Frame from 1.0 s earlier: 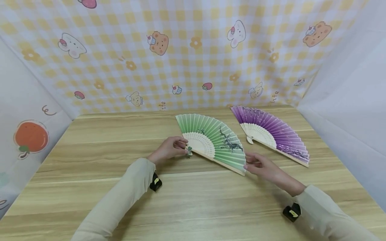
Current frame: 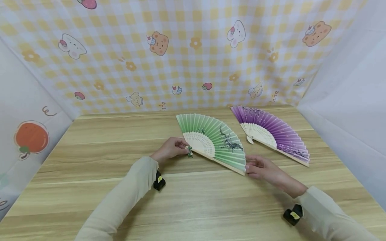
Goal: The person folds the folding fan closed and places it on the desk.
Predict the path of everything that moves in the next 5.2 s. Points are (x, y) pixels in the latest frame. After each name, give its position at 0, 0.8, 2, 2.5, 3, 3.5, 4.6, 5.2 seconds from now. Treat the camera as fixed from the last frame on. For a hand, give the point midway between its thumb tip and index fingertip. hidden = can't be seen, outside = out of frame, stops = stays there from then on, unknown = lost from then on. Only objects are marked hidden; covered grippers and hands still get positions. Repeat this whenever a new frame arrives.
green folding fan: (212, 139) (212, 138) (212, 138) (210, 136) (206, 137) (200, 136) (190, 135) (187, 136)
left hand: (187, 150) (186, 151) (186, 151) (186, 151) (186, 155) (184, 157) (179, 158) (177, 159)
right hand: (245, 163) (245, 163) (247, 161) (246, 160) (245, 157) (241, 153) (234, 145) (229, 143)

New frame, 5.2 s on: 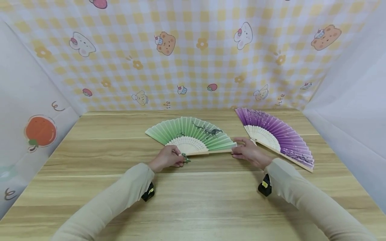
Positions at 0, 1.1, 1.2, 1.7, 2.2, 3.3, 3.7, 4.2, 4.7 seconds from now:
left hand: (180, 159) (172, 150) (170, 147) (157, 136) (154, 128) (153, 131) stops

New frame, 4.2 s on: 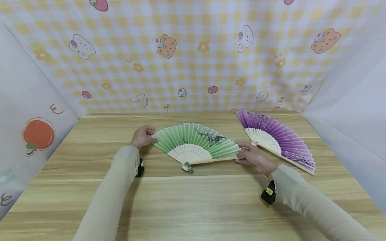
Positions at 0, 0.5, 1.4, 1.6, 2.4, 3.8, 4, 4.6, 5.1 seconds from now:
green folding fan: (194, 143) (194, 143) (195, 142) (195, 142) (197, 142) (199, 132) (199, 129) (198, 122) (197, 119)
left hand: (153, 136) (152, 135) (152, 135) (152, 135) (151, 137) (147, 134) (147, 133) (143, 129) (140, 130)
right hand: (237, 150) (237, 150) (239, 151) (240, 150) (242, 149) (247, 140) (248, 135) (249, 128) (249, 125)

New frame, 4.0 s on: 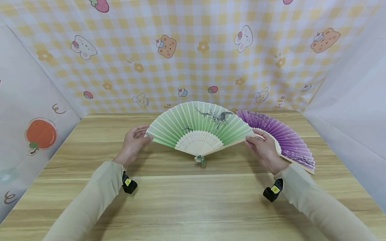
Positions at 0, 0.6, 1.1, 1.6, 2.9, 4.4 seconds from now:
green folding fan: (200, 128) (198, 121) (197, 119) (195, 117) (194, 121) (196, 125)
left hand: (148, 132) (144, 129) (140, 130) (136, 129) (138, 125) (147, 124)
right hand: (248, 134) (249, 128) (249, 124) (247, 120) (243, 117) (238, 114)

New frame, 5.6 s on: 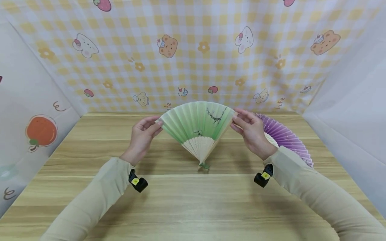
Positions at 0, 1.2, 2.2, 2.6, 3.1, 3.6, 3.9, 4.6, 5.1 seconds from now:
green folding fan: (198, 131) (198, 137) (197, 142) (196, 144) (195, 146) (196, 147) stops
left hand: (158, 120) (166, 118) (172, 119) (175, 120) (179, 120) (179, 120) (180, 120) (183, 120) (187, 122)
right hand: (232, 113) (224, 116) (216, 120) (214, 122) (212, 123) stops

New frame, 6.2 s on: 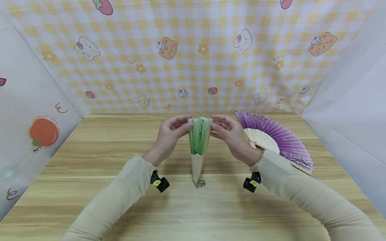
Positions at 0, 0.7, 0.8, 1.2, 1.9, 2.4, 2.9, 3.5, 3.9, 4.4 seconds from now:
green folding fan: (198, 149) (198, 150) (198, 150) (199, 150) (198, 150) (197, 152) (194, 159) (185, 160) (182, 161) (182, 163)
left hand: (189, 121) (193, 123) (193, 123) (195, 124) (195, 123) (193, 124) (189, 126) (181, 128) (179, 132) (179, 136)
right hand: (209, 121) (205, 123) (204, 124) (204, 124) (204, 124) (202, 125) (195, 126) (184, 129) (182, 133) (182, 137)

